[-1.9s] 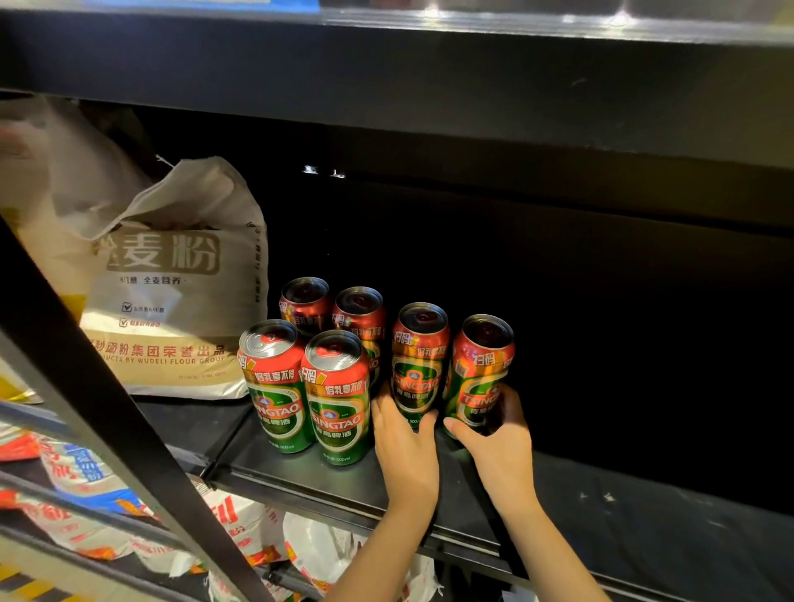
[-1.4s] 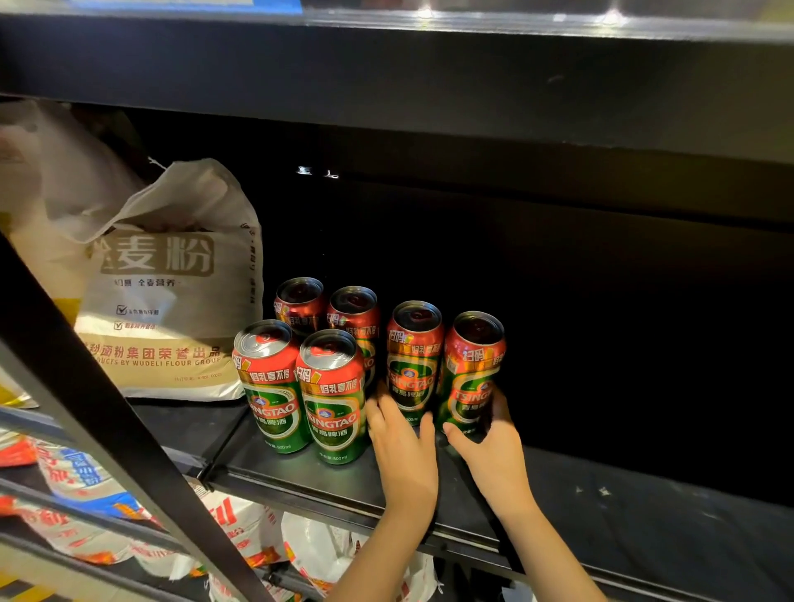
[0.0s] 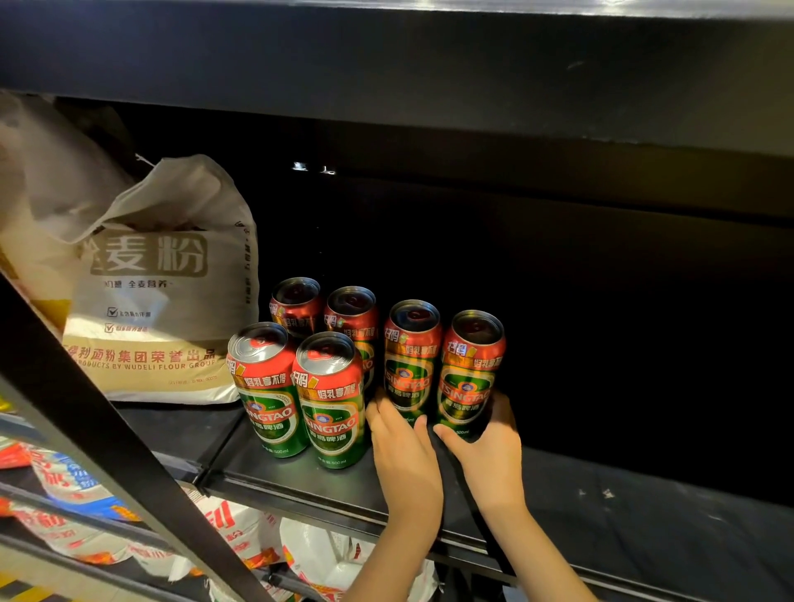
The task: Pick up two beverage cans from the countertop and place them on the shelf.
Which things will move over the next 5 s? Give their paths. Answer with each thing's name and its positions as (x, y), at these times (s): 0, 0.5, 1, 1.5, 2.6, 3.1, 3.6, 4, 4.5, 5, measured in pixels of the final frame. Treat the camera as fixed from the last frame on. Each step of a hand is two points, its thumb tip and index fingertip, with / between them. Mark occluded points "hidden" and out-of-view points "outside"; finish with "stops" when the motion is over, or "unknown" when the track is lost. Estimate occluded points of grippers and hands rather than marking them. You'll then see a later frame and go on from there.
left hand: (420, 414)/(391, 403) (428, 447)/(388, 402) outside unknown
right hand: (435, 425)/(475, 393) (437, 429)/(469, 404) outside unknown

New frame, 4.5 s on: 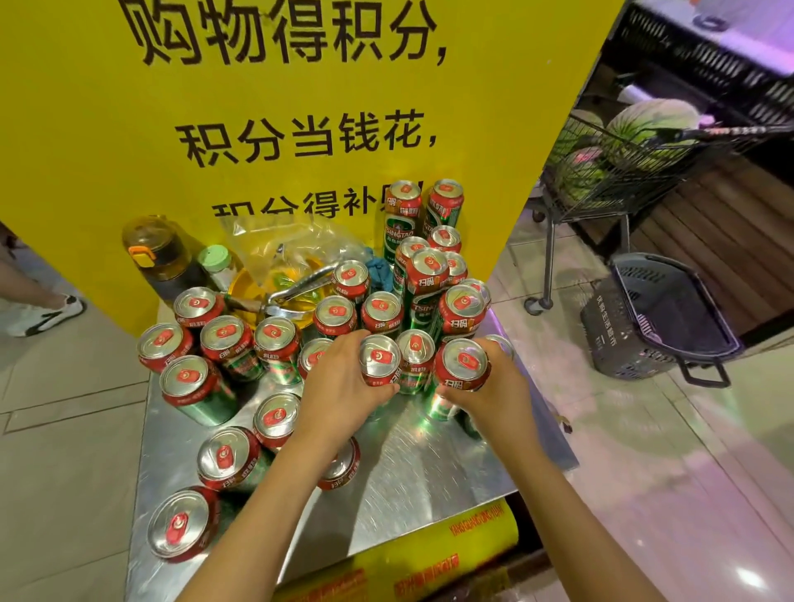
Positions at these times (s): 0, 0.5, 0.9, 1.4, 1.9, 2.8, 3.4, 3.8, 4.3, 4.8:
tall red and green Tsingtao can: (378, 370) (417, 432) (422, 448) (420, 456) outside hidden hidden hidden hidden hidden
tall red and green Tsingtao can: (457, 376) (476, 440) (490, 450) (495, 456) (514, 538) hidden hidden hidden hidden hidden
left hand: (399, 384)/(375, 335) (440, 461)/(421, 389) (452, 483)/(425, 407) (453, 494)/(428, 435) outside unknown
right hand: (434, 391)/(456, 350) (456, 473)/(475, 419) (466, 490)/(492, 430) (469, 497)/(496, 440) outside/(526, 543) unknown

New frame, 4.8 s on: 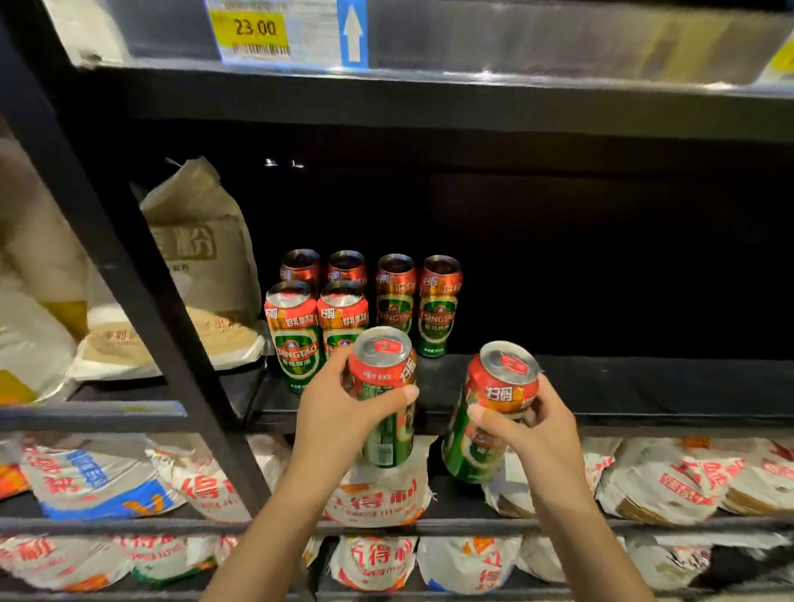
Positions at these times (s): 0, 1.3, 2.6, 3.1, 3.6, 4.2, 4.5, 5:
tall red and green Tsingtao can: (383, 396) (410, 341) (403, 348) (400, 345) (397, 345) (395, 342) stops
tall red and green Tsingtao can: (490, 411) (457, 331) (453, 340) (450, 339) stops
left hand: (415, 394)/(385, 346) (434, 347)/(408, 306) (413, 391)/(386, 362) (404, 388)/(380, 358) (415, 386)/(373, 362) (409, 385)/(375, 363) (407, 381)/(377, 358) (389, 413)/(377, 381)
right hand: (464, 418)/(491, 372) (436, 347)/(449, 312) (433, 388)/(451, 354) (427, 387)/(454, 357) (426, 393)/(454, 353) (420, 388)/(450, 350) (420, 386)/(449, 350) (449, 415)/(474, 380)

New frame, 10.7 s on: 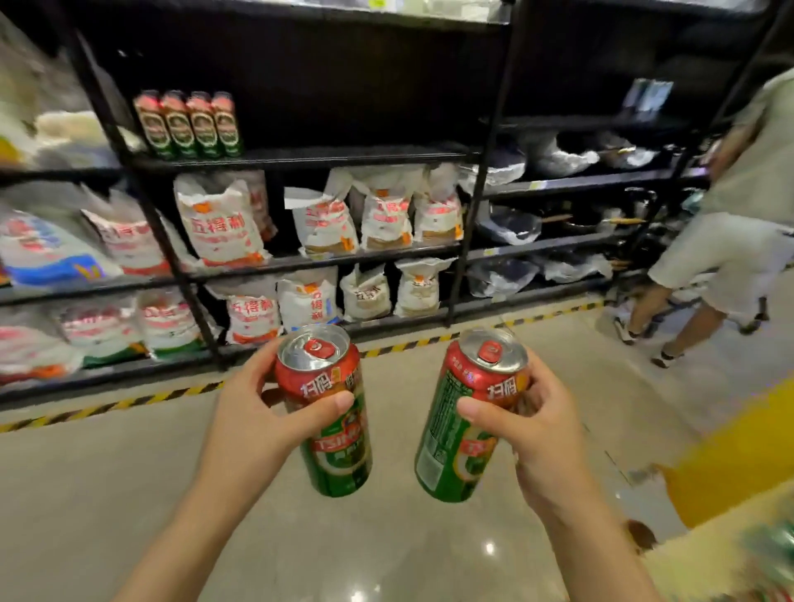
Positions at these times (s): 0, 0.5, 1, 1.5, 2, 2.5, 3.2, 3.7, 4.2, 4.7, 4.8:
tall red and green Tsingtao can: (325, 411) (230, 225) (268, 167) (249, 132) (254, 105) (260, 111) (260, 109) (260, 111) (263, 126) stops
tall red and green Tsingtao can: (470, 415) (317, 238) (323, 163) (294, 130) (283, 112) (284, 114) (278, 111) (279, 113) (283, 126) stops
left hand: (358, 408)/(315, 329) (253, 225)/(223, 186) (279, 168)/(258, 143) (261, 128)/(242, 117) (263, 103)/(250, 91) (269, 107)/(254, 103) (269, 107)/(254, 96) (269, 109)/(251, 97) (274, 138)/(258, 143) stops
right hand: (464, 426)/(474, 345) (301, 227)/(322, 200) (315, 154)/(320, 139) (288, 124)/(291, 110) (277, 104)/(280, 96) (276, 105)/(281, 104) (273, 106)/(274, 97) (274, 109)/(276, 99) (282, 140)/(283, 124) stops

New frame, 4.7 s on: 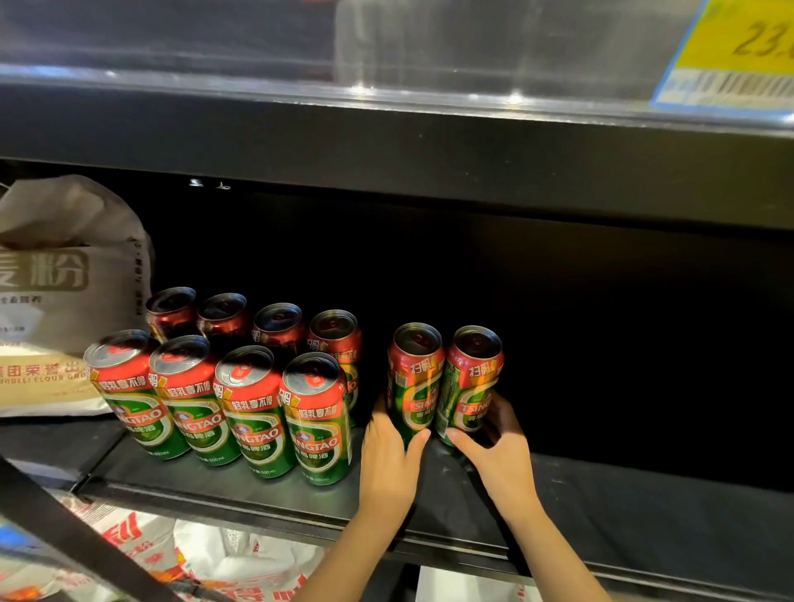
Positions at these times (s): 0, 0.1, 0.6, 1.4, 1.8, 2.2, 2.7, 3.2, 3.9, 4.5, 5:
tall red and green Tsingtao can: (414, 382) (414, 383) (413, 383) (409, 384) (409, 385) (398, 383) (392, 380) (391, 380) (394, 382) hidden hidden
tall red and green Tsingtao can: (469, 386) (468, 385) (467, 383) (464, 384) (463, 383) (452, 383) (446, 384) (443, 382) (442, 393) (442, 393) hidden
left hand: (425, 425)/(389, 409) (422, 426)/(391, 410) (430, 429)/(386, 407) (413, 435)/(390, 421) (421, 431)/(383, 418) (409, 433)/(373, 414) (404, 428)/(361, 408) (404, 429)/(366, 412) (408, 469)/(378, 426) outside unknown
right hand: (446, 434)/(474, 392) (443, 432)/(474, 392) (444, 436)/(474, 391) (442, 437)/(469, 401) (444, 442)/(463, 410) (433, 439)/(461, 403) (432, 442)/(452, 407) (432, 442)/(455, 401) (442, 446)/(471, 402) outside unknown

